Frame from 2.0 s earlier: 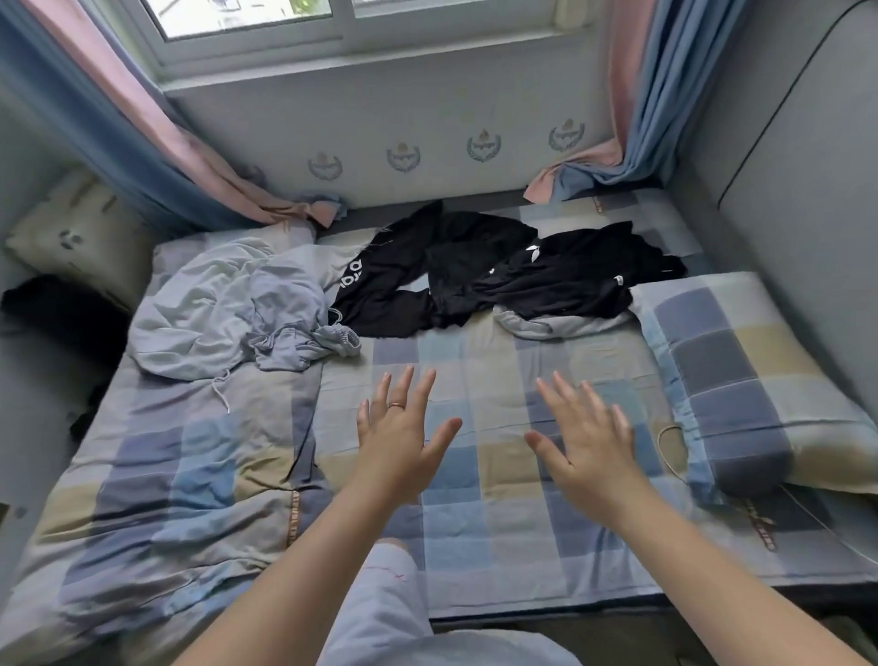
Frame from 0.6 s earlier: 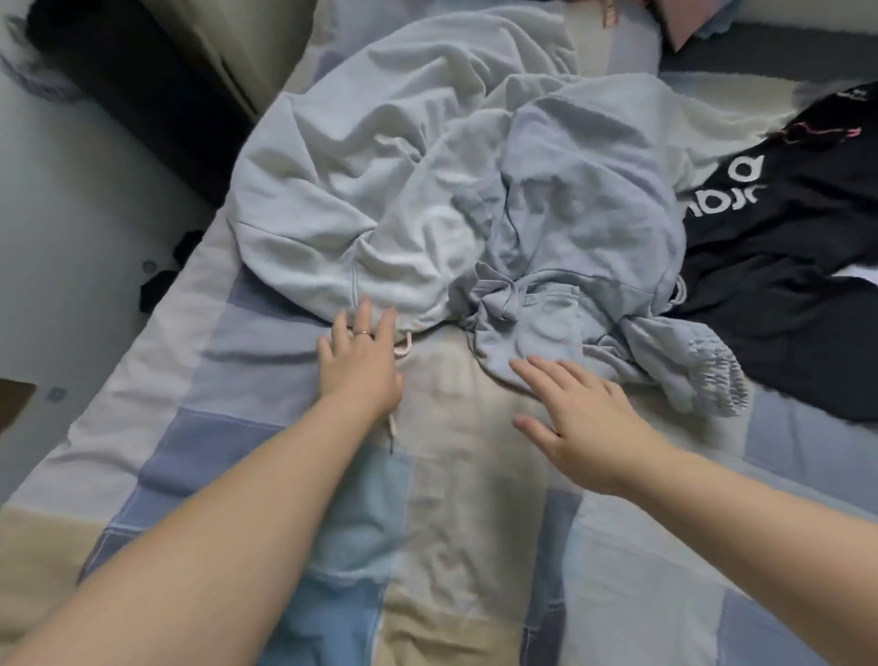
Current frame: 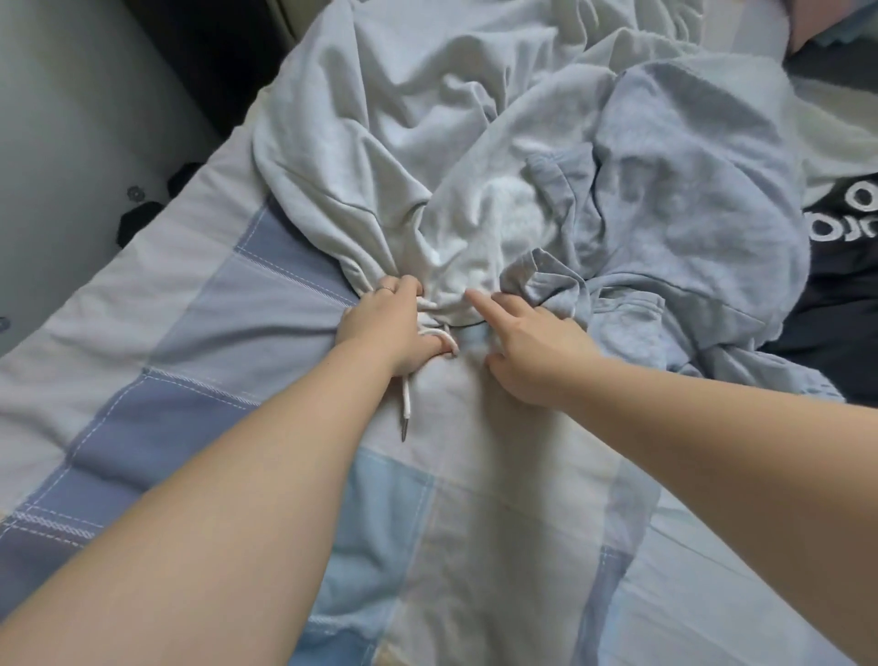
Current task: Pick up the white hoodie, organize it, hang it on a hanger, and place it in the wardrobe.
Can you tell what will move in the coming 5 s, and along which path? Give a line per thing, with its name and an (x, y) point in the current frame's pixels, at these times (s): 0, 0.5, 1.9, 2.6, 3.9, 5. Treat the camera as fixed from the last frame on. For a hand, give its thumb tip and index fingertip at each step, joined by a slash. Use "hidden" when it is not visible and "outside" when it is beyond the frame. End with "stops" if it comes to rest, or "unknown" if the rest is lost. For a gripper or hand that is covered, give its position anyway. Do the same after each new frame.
white hoodie with blue lettering: (425, 158) (491, 247) outside outside hidden hidden
left hand: (448, 335)/(418, 299) (534, 505)/(538, 500) outside (635, 589)/(621, 570) unknown
right hand: (494, 350)/(468, 285) (550, 387)/(559, 388) outside outside/(727, 603) unknown

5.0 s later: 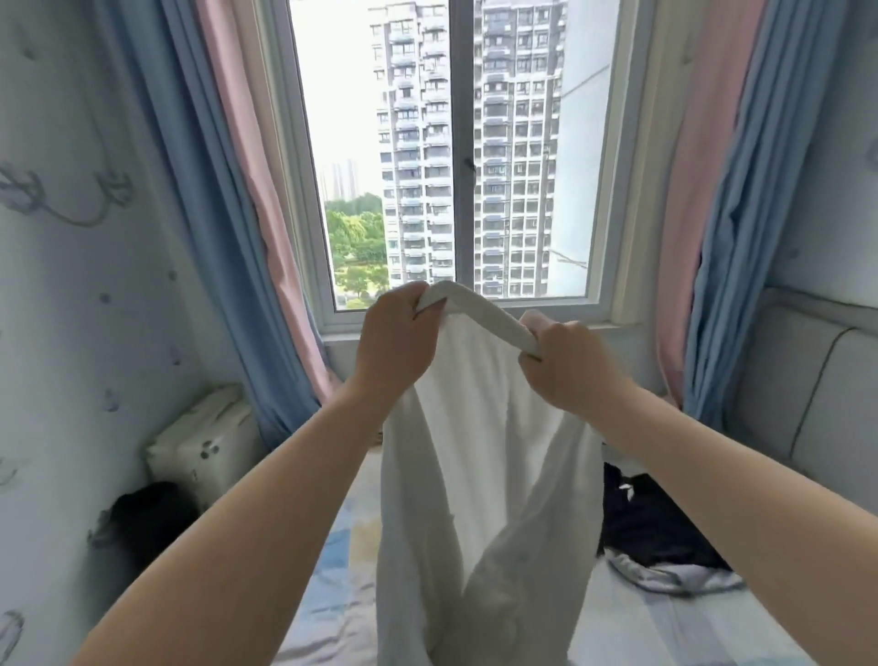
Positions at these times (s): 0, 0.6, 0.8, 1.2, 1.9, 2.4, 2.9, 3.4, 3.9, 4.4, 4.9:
white hoodie with blue lettering: (487, 494) (416, 562) (441, 582) (470, 577) (471, 629) (465, 636) (443, 655) (464, 648) (484, 625) outside outside
left hand: (433, 297)/(432, 326) (313, 366)/(316, 395) (347, 412)/(348, 413) (420, 440)/(419, 448) (407, 463)/(393, 454) (482, 550)/(470, 573) (434, 490)/(448, 504) (410, 509)/(403, 491) (501, 609)/(482, 575) (425, 536)/(430, 537) (420, 569)/(427, 581)
right hand: (533, 350)/(528, 347) (518, 488)/(516, 497) (466, 427)/(472, 441) (446, 445)/(452, 433) (522, 512)/(525, 531) (494, 443)/(493, 441) (477, 583)/(480, 567) (506, 564)/(533, 600) (498, 477)/(488, 485) outside/(483, 640) (512, 629)/(501, 649)

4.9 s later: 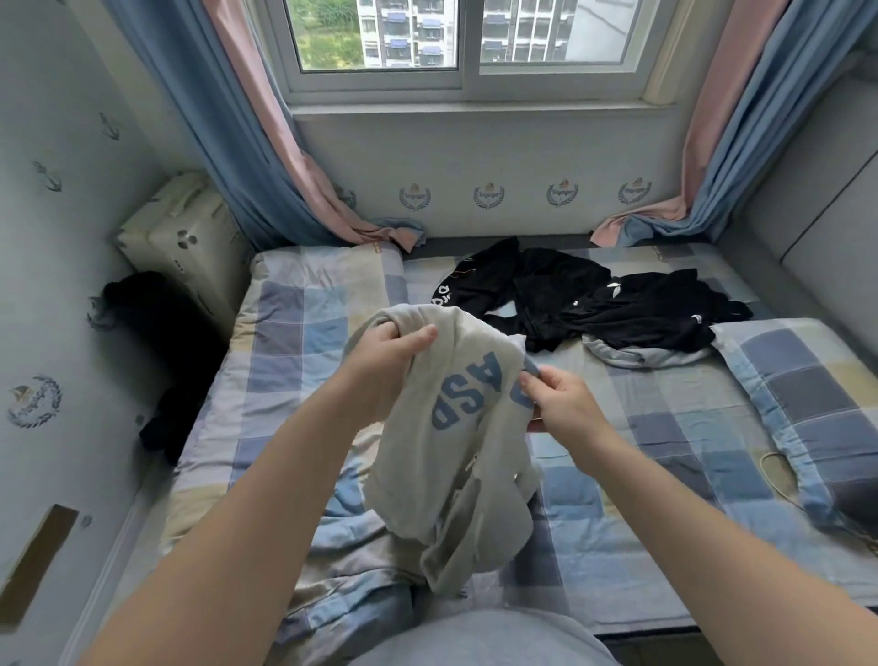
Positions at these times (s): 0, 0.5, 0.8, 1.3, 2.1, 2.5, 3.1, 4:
white hoodie with blue lettering: (453, 446) (500, 458) (509, 441) (465, 473) (454, 484) (472, 496) (497, 519) (496, 513)
left hand: (432, 323)/(440, 335) (475, 436)/(451, 455) (432, 413)/(474, 482) (414, 397)/(437, 382) (430, 421)/(436, 409) (403, 451)/(425, 447) (453, 541)/(454, 521) (425, 505)/(418, 504)
right hand: (520, 376)/(508, 390) (553, 306)/(542, 307) (556, 325)/(538, 324) (541, 444)/(517, 446) (530, 451)/(523, 427) (577, 449)/(558, 450) (562, 493)/(547, 495) (586, 509)/(587, 493)

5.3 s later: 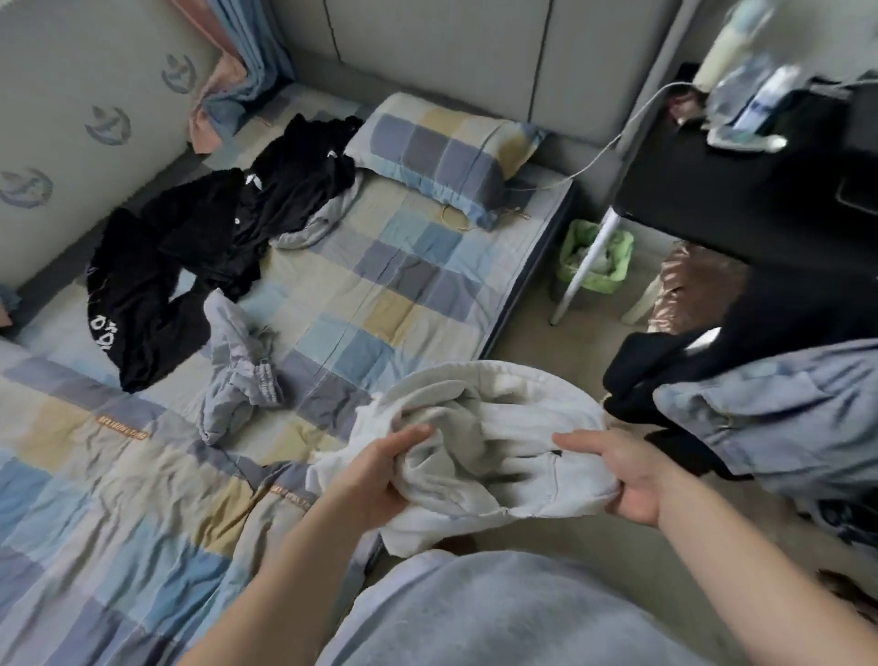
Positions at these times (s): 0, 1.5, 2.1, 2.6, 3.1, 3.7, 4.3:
white hoodie with blue lettering: (473, 453) outside hidden hidden hidden hidden hidden

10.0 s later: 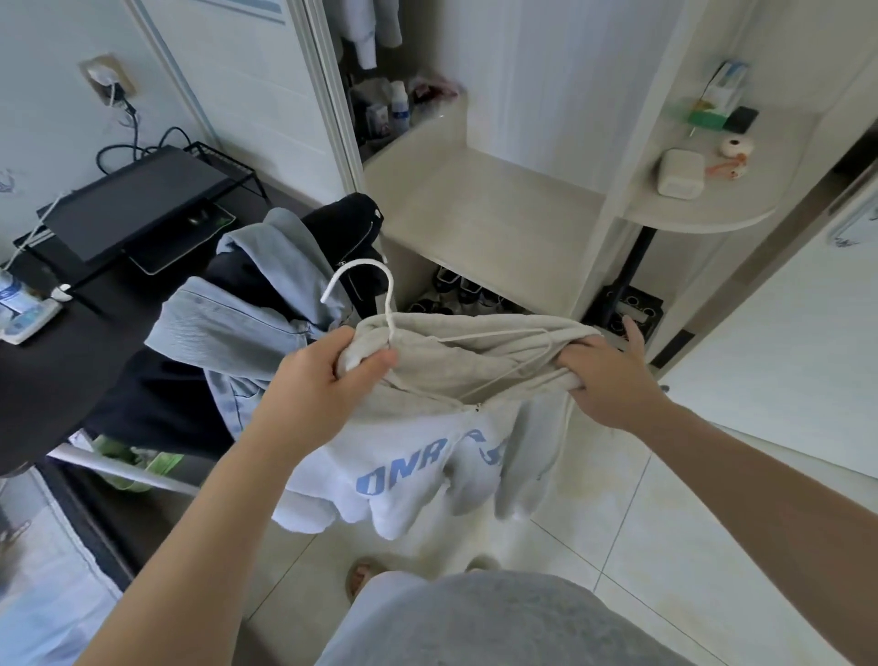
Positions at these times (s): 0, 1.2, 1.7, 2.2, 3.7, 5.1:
white hoodie with blue lettering: (439, 426) (414, 420) (429, 425) (444, 430) (465, 416) (435, 420)
white wire hanger: (398, 346) (360, 325) (449, 340) (477, 346) (552, 349) (424, 324)
left hand: (390, 351)/(352, 377) (344, 320)/(315, 364) (433, 335)/(394, 361) (422, 322)/(399, 343) (349, 347)/(346, 355) (352, 316)/(338, 355)
right hand: (570, 376)/(560, 373) (554, 364)/(549, 363) (493, 344)/(493, 347) (492, 377)/(471, 343) (522, 307)/(554, 343) (549, 368)/(565, 347)

